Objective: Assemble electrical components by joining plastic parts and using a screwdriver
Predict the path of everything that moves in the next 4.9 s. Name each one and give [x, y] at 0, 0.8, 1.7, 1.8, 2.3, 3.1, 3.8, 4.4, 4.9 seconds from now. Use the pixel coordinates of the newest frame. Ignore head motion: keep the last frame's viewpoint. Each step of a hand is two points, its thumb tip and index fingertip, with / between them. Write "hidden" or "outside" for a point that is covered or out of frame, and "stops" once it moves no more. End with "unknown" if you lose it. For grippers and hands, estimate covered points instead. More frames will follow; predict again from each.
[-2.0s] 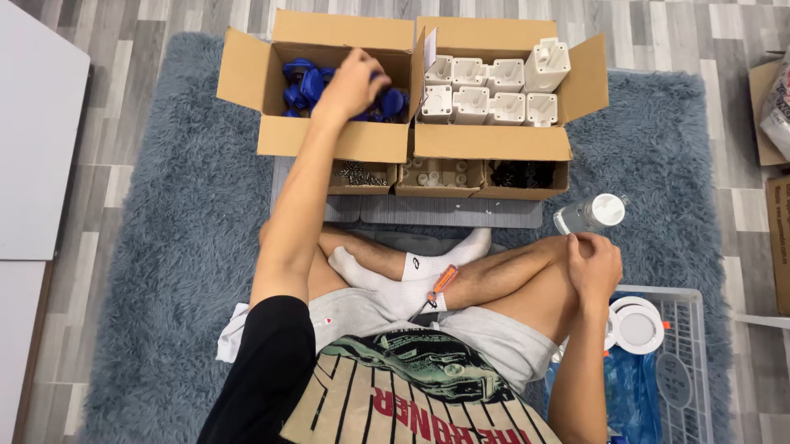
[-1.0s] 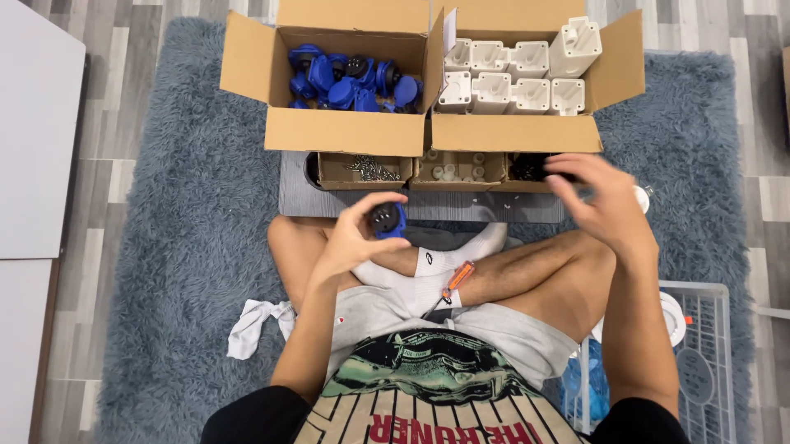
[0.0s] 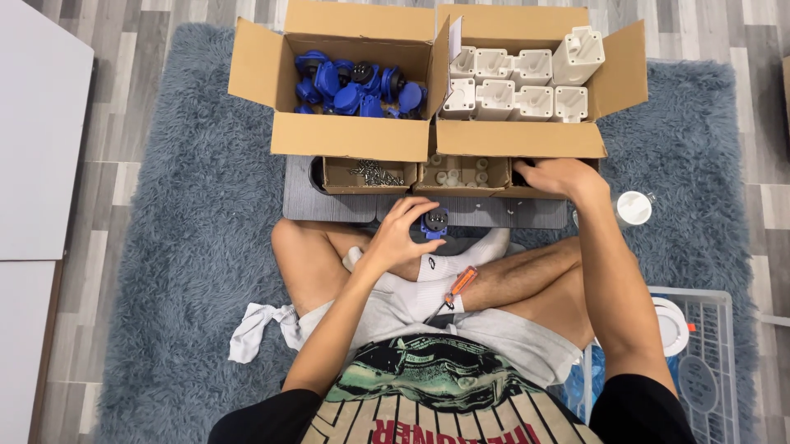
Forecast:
thin black gasket: hidden [556, 184] [483, 216] [475, 223] [457, 228] [446, 237] [431, 213] stops
left hand: [441, 242]/[438, 205] [440, 235]/[431, 202] [448, 233]/[443, 204] [450, 234]/[447, 206] [442, 233]/[442, 220] [430, 242]/[433, 239] [419, 220]/[422, 222] stops
right hand: [505, 155]/[528, 168] [542, 188]/[538, 180] [494, 228]/[499, 219] [483, 234]/[490, 221] [468, 241]/[483, 220] [461, 243]/[459, 239] [445, 220]/[442, 217] stops

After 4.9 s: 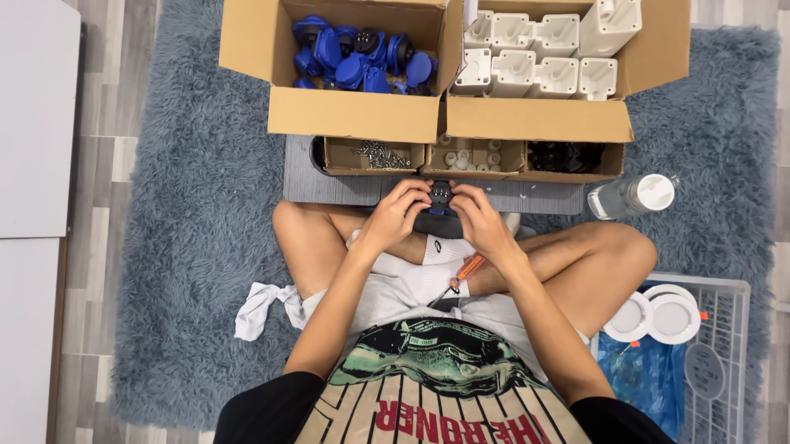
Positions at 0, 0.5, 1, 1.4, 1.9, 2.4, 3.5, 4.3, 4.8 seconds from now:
blue capped socket with black core: [439, 196] [439, 195] [435, 197] [435, 196] [437, 198] [432, 189] [419, 213] [453, 245] [457, 243]
thin black gasket: [439, 195] [440, 195] [437, 198] [438, 198] [439, 200] [431, 189] [412, 211] hidden hidden
white plastic housing: [611, 25] [611, 25] hidden hidden hidden [605, 20] [487, 227] [473, 246] [472, 251]
left hand: [427, 201]/[429, 202] [428, 205]/[428, 205] [443, 220]/[426, 184] [443, 218]/[424, 180] [442, 222]/[426, 184] [441, 206]/[424, 171] [412, 218]/[404, 192] [452, 258]/[444, 220] [452, 257]/[455, 223]
right hand: [455, 204]/[451, 202] [456, 204]/[452, 203] [456, 207]/[449, 206] [454, 207]/[449, 205] [454, 217]/[451, 212] [584, 30]/outside [487, 233]/[485, 214] [449, 258]/[458, 219] [456, 255]/[462, 213]

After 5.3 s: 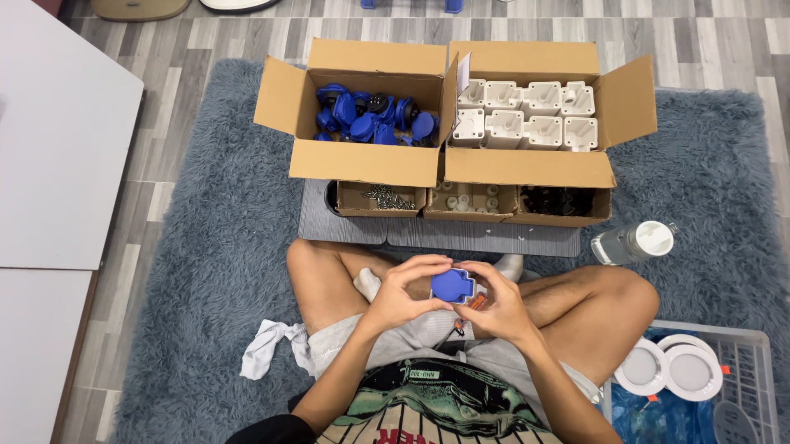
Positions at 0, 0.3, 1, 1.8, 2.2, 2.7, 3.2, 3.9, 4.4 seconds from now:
blue capped socket with black core: [452, 286] [433, 287] [398, 283] [370, 285] [382, 286] [387, 286] [388, 279] [388, 279] [396, 287]
white plastic housing: [462, 292] [454, 288] [418, 274] [395, 275] [409, 280] [412, 283] [412, 273] [407, 270] [406, 270]
small white threaded plug: hidden hidden hidden hidden hidden [464, 190] [438, 263] [419, 276] [425, 277]
left hand: [452, 308]/[449, 270] [435, 283]/[442, 256] [407, 276]/[407, 255] [363, 277]/[388, 256] [383, 276]/[398, 261] [388, 274]/[404, 261] [393, 267]/[401, 255] [402, 271]/[401, 255] [420, 294]/[409, 262]
right hand: [450, 303]/[462, 268] [436, 301]/[442, 268] [448, 211]/[462, 202] [439, 193]/[458, 189] [445, 196]/[465, 180] [461, 197]/[467, 184] [430, 274]/[428, 258] [421, 283]/[418, 270] [424, 285]/[426, 277]

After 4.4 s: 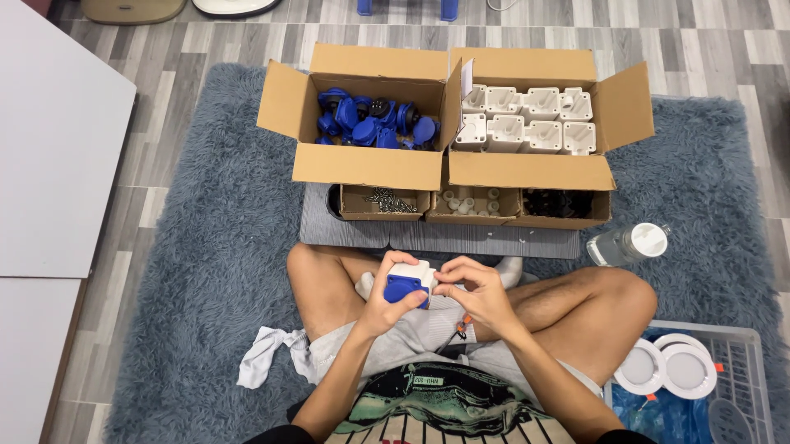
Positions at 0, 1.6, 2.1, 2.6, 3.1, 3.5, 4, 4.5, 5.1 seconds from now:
blue capped socket with black core: [405, 291] [409, 281] [420, 271] [437, 257] [446, 248] stops
white plastic housing: [415, 274] [422, 268] [423, 274] [437, 265] [445, 258] stops
left hand: [430, 298]/[418, 266] [422, 277]/[418, 257] [429, 282]/[421, 248] [445, 275]/[429, 236] [404, 279]/[392, 272] [173, 337]/[172, 359] [157, 355]/[158, 351] [409, 287]/[397, 292] [411, 293]/[403, 279]
right hand: [433, 289]/[436, 280] outside [439, 395]/[417, 397] [455, 367]/[442, 355] [534, 322]/[541, 322] [756, 385]/[745, 421] [725, 398]/[734, 387] [479, 332]/[486, 297] [451, 336]/[456, 318]

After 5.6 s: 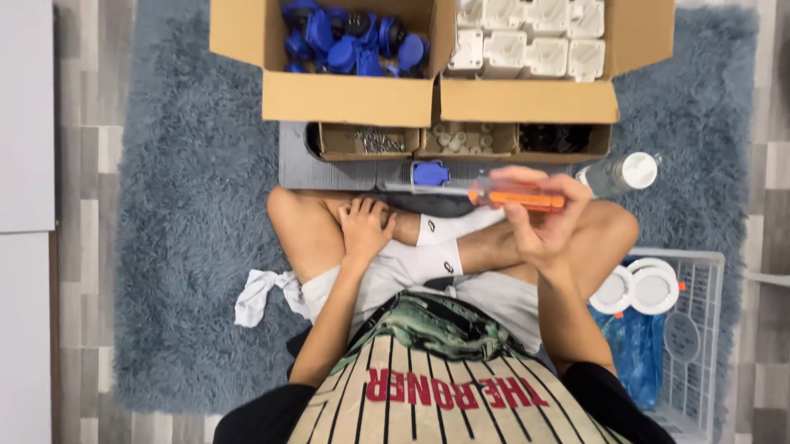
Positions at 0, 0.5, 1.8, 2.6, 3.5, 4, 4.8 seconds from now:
orange-handled screwdriver: [500, 197] [436, 150] [511, 142] [525, 144] [564, 127] [515, 109] [469, 115]
small metal screw: hidden hidden [384, 143] [389, 146] [434, 172] [449, 164] hidden
left hand: [395, 216]/[385, 209] [398, 215]/[390, 209] [384, 143]/[389, 133] [387, 143]/[385, 142] [436, 194]/[429, 159] [447, 196]/[437, 172] [437, 195]/[432, 176]
right hand: [503, 205]/[541, 184] [418, 153]/[441, 136] [532, 139]/[566, 118] [546, 142]/[581, 120] [565, 129]/[641, 84] [506, 117]/[538, 73] [446, 125]/[455, 74]

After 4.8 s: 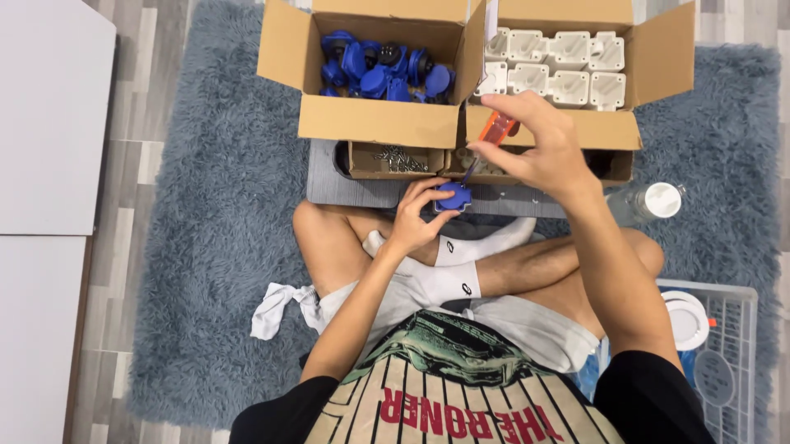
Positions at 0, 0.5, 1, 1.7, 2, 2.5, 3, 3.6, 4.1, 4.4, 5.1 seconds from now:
orange-handled screwdriver: [492, 133] [486, 147] [485, 148] [490, 142] [487, 145] [493, 145] [493, 148] [490, 152] [488, 152] [491, 151] [494, 153]
right hand: [471, 141]/[482, 94] [499, 156]/[471, 110] [462, 151]/[466, 102] [464, 139]/[469, 101] [488, 161]/[458, 117] [466, 138]/[473, 106] [489, 161]/[468, 116] [497, 166]/[467, 113] [462, 156]/[468, 112] [495, 163]/[470, 115] [499, 166]/[476, 118]

